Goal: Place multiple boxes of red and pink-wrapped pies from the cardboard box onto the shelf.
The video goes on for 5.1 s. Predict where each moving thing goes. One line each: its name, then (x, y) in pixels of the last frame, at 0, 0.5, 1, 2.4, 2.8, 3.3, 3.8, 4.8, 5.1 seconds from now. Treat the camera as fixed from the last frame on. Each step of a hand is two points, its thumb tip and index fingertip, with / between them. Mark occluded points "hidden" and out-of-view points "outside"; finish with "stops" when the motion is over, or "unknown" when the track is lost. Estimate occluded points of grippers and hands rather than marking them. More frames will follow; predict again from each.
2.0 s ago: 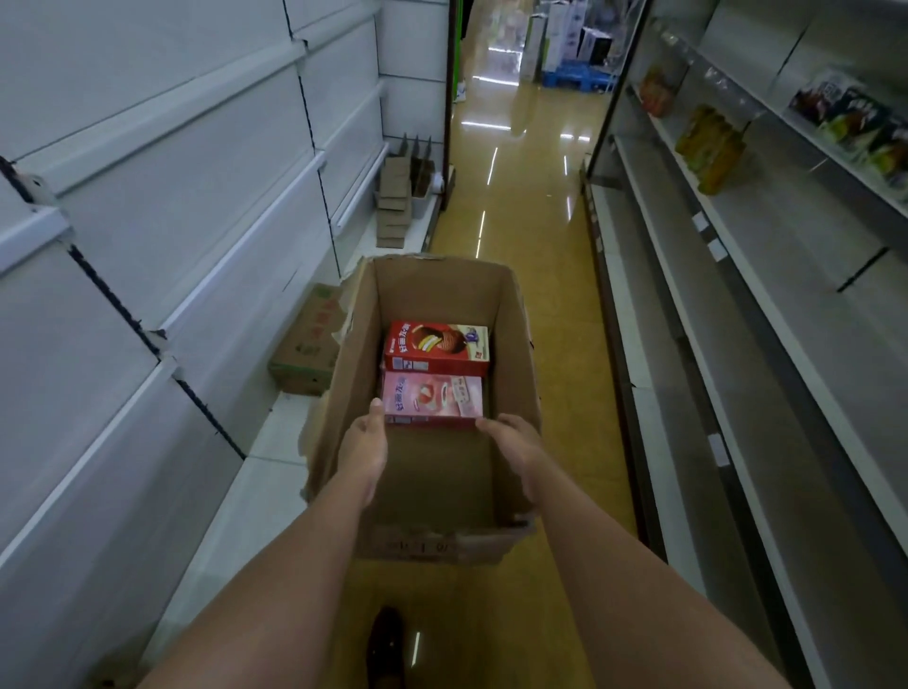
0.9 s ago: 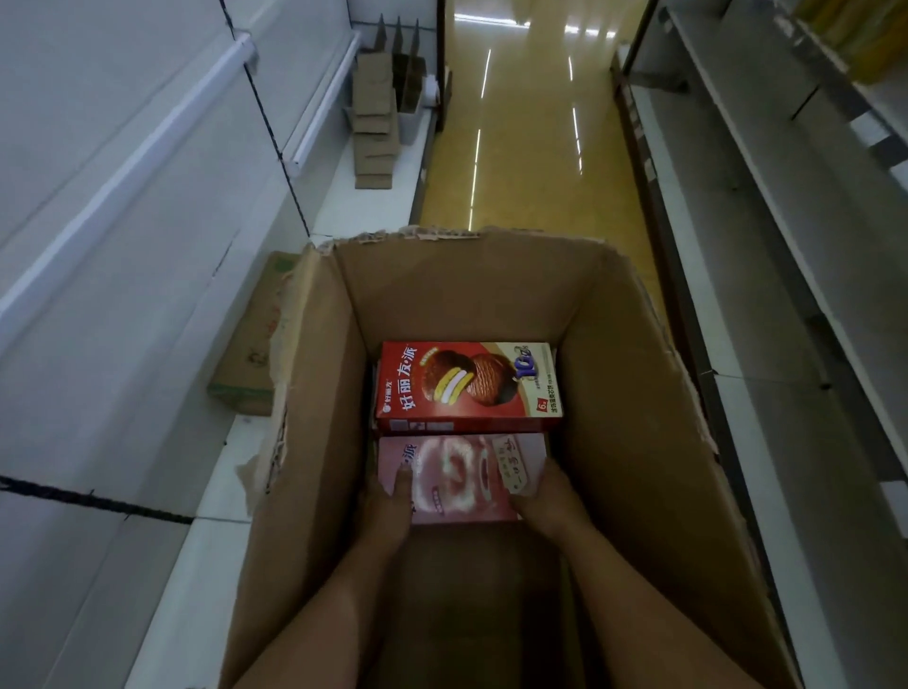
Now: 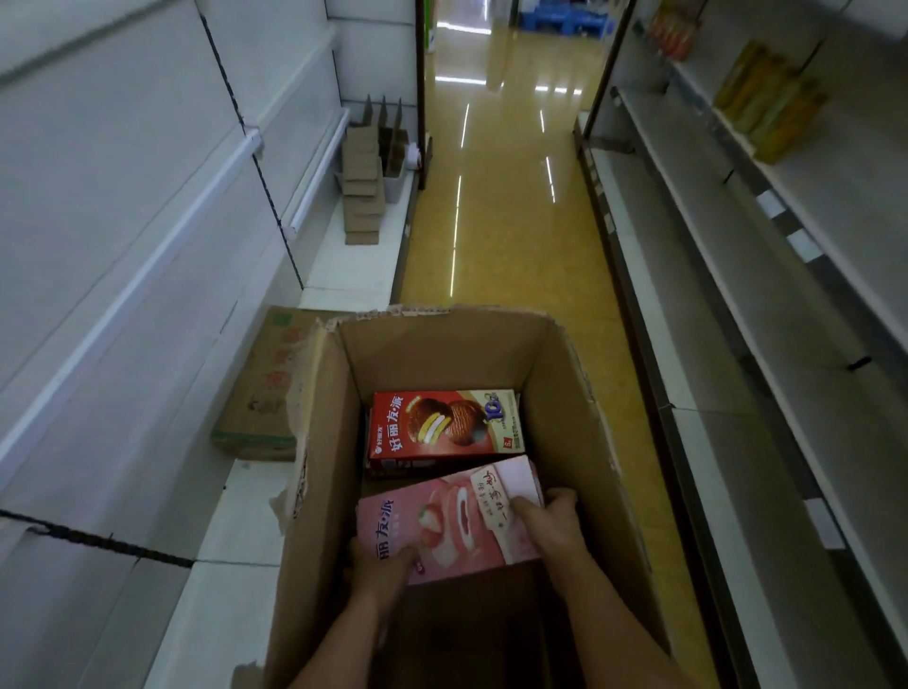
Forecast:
pink strawberry pie box: (451, 520) (500, 571) outside hidden hidden hidden hidden hidden hidden
left hand: (421, 551)/(377, 538) (580, 656)/(472, 520) outside/(595, 618) unknown
right hand: (510, 505)/(541, 495) (529, 512)/(572, 491) (788, 612)/(686, 642) unknown

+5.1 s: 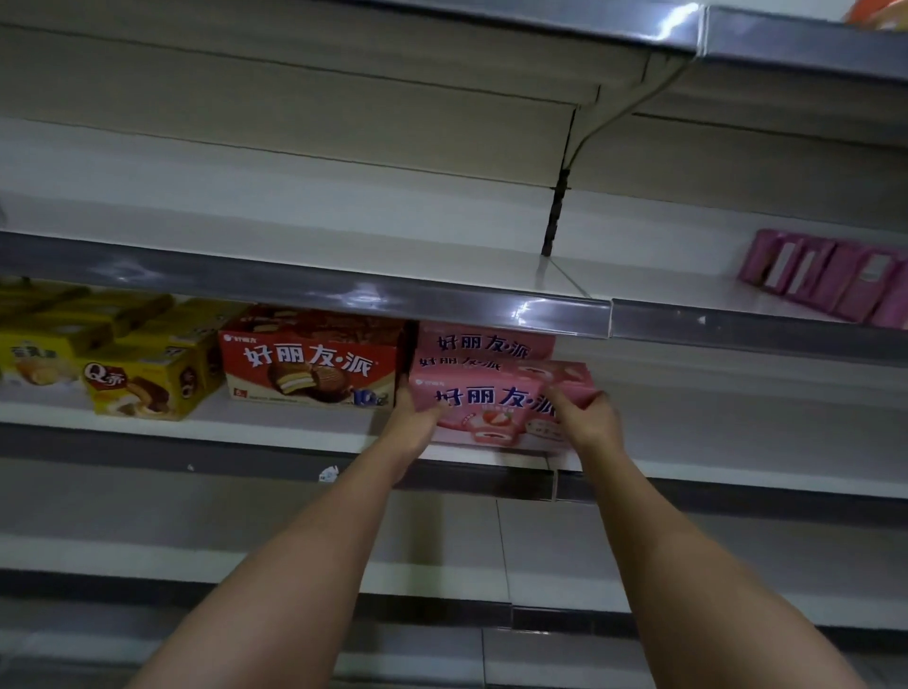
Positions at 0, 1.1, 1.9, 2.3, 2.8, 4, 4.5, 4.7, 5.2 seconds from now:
pink strawberry pie box: (498, 406) (483, 372) (495, 371) (495, 371) hidden hidden hidden hidden hidden
left hand: (448, 400)/(416, 371) (461, 377)/(425, 351) (339, 431)/(321, 434) (12, 657)/outside unknown
right hand: (539, 379)/(564, 397) (528, 371)/(524, 370) (443, 416)/(459, 410) (250, 547)/(283, 518) outside unknown

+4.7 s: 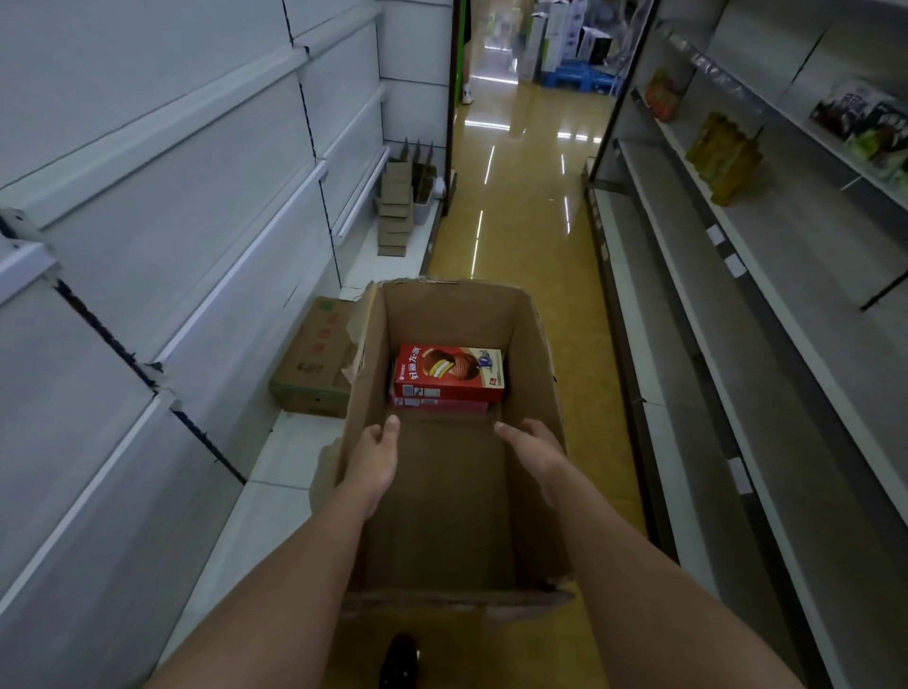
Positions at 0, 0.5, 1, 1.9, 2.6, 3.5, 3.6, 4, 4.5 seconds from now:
red chocolate pie box: (448, 372) (448, 372) (449, 369) (442, 389) (445, 391) (559, 432) (587, 443) (720, 511) outside
left hand: (391, 416)/(382, 423) (397, 371)/(391, 383) (415, 372)/(398, 374) (417, 403)/(386, 403) (477, 398)/(453, 345) (550, 369)/(529, 372) (573, 382)/(573, 390) (754, 402)/(681, 392) outside/(864, 496)
right hand: (498, 420)/(526, 416) (480, 365)/(501, 369) (482, 365)/(492, 370) (483, 371)/(503, 379) (491, 350)/(514, 355) (619, 378)/(579, 417) (640, 389)/(604, 428) (802, 437)/(806, 482) outside

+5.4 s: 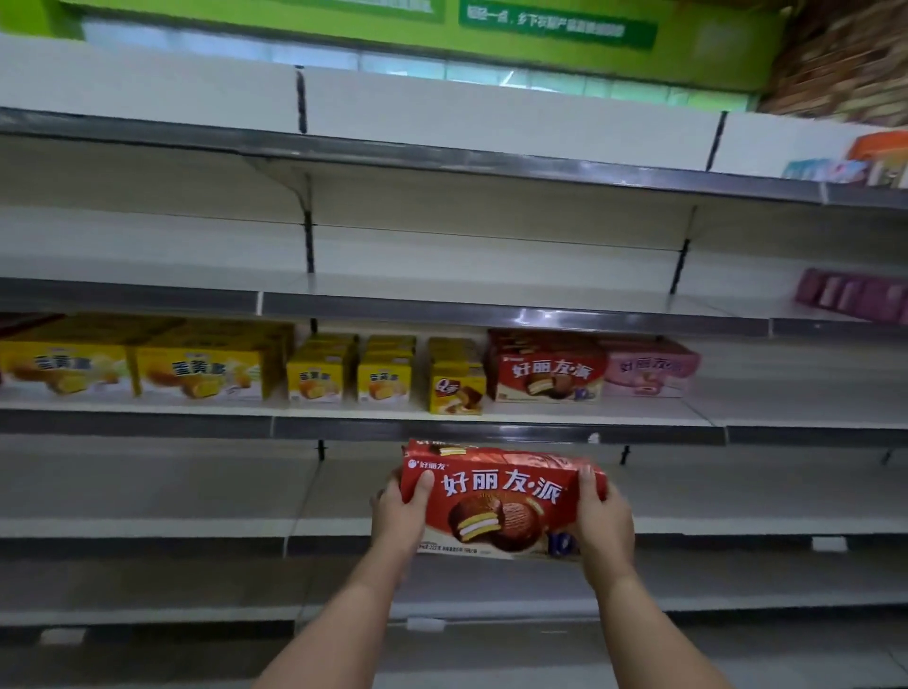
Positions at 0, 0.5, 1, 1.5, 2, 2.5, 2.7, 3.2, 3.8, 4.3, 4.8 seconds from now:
red chocolate pie box: (499, 501) (548, 448) (556, 413) (532, 409) (522, 407) (514, 407) (512, 403) (503, 390) (503, 390) hidden hidden
left hand: (432, 464)/(421, 473) (551, 442)/(511, 431) (554, 404)/(532, 385) (538, 389)/(509, 376) (536, 388)/(503, 374) (535, 380)/(500, 378) (533, 386)/(499, 385) (462, 487)/(417, 502) outside unknown
right hand: (585, 461)/(574, 482) (646, 437)/(663, 422) (639, 391)/(652, 378) (605, 384)/(613, 376) (594, 384)/(600, 376) (597, 389)/(603, 378) (598, 393)/(601, 383) (540, 467)/(536, 452) outside/(350, 663) outside outside

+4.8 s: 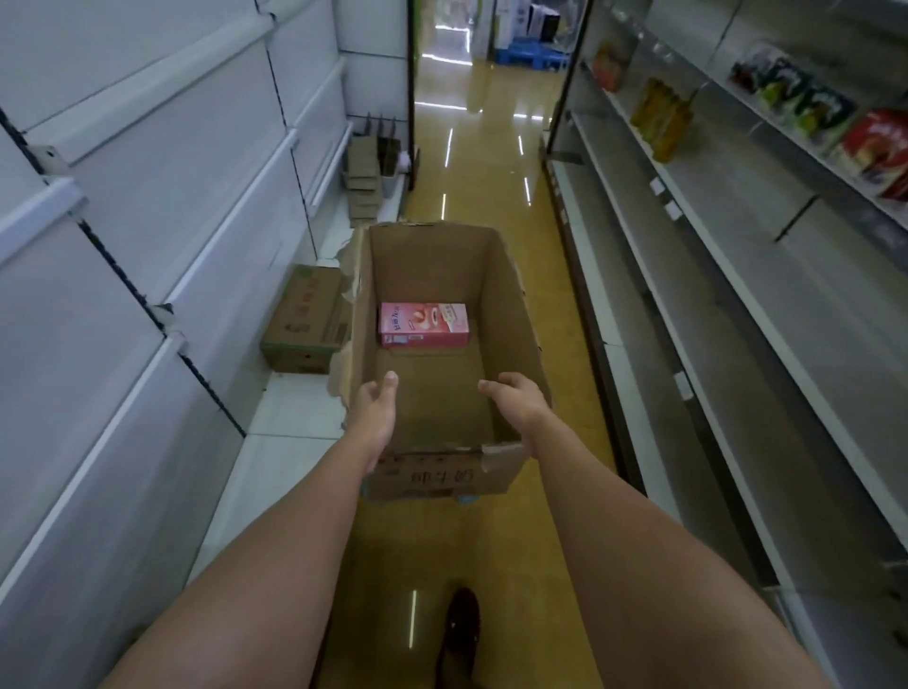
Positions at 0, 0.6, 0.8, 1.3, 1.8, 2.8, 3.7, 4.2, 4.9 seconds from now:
pink strawberry pie box: (423, 324) (423, 324) (423, 324) (423, 324) (422, 322) (437, 304) (500, 286) (535, 289) (616, 351)
left hand: (389, 367)/(384, 380) (409, 322)/(398, 337) (407, 318)/(389, 329) (400, 321)/(382, 325) (403, 320)/(374, 326) (412, 305)/(392, 309) (492, 248)/(479, 251) (525, 223)/(483, 218) (609, 258)/(588, 278)
right hand: (483, 379)/(504, 373) (480, 321)/(492, 319) (473, 316)/(486, 315) (457, 308)/(467, 311) (456, 322)/(458, 327) (464, 269)/(478, 275) (535, 239)/(525, 269) (552, 241)/(554, 259) (736, 312)/(731, 349)

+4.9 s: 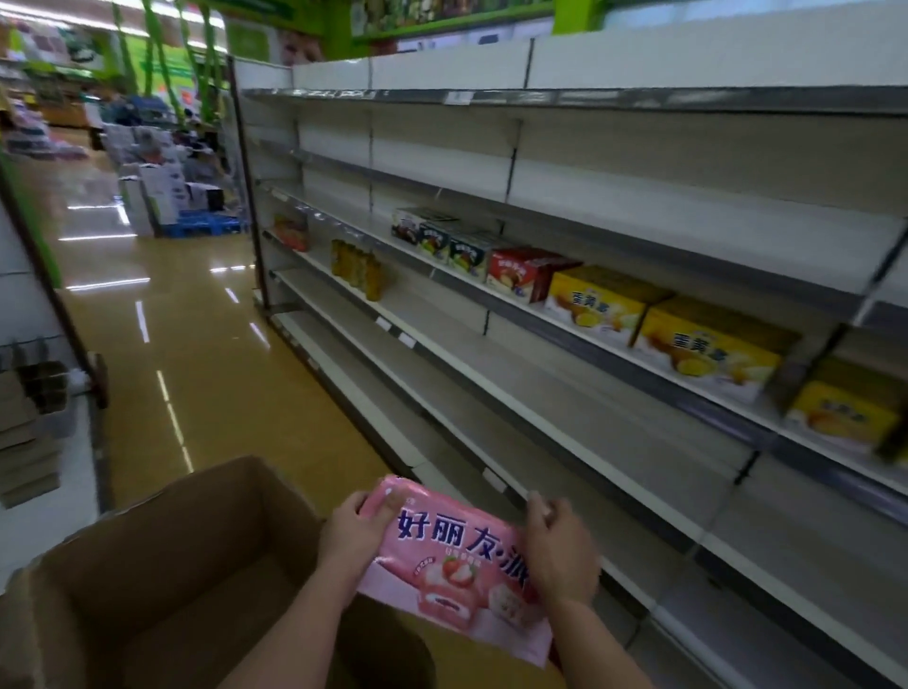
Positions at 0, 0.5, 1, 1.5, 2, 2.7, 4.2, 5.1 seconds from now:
pink strawberry pie box: (457, 568) (701, 601) outside outside hidden hidden outside outside
left hand: (404, 488)/(390, 503) (626, 504)/(588, 505) outside outside outside unknown
right hand: (532, 489)/(540, 506) (813, 610)/(801, 630) outside unknown

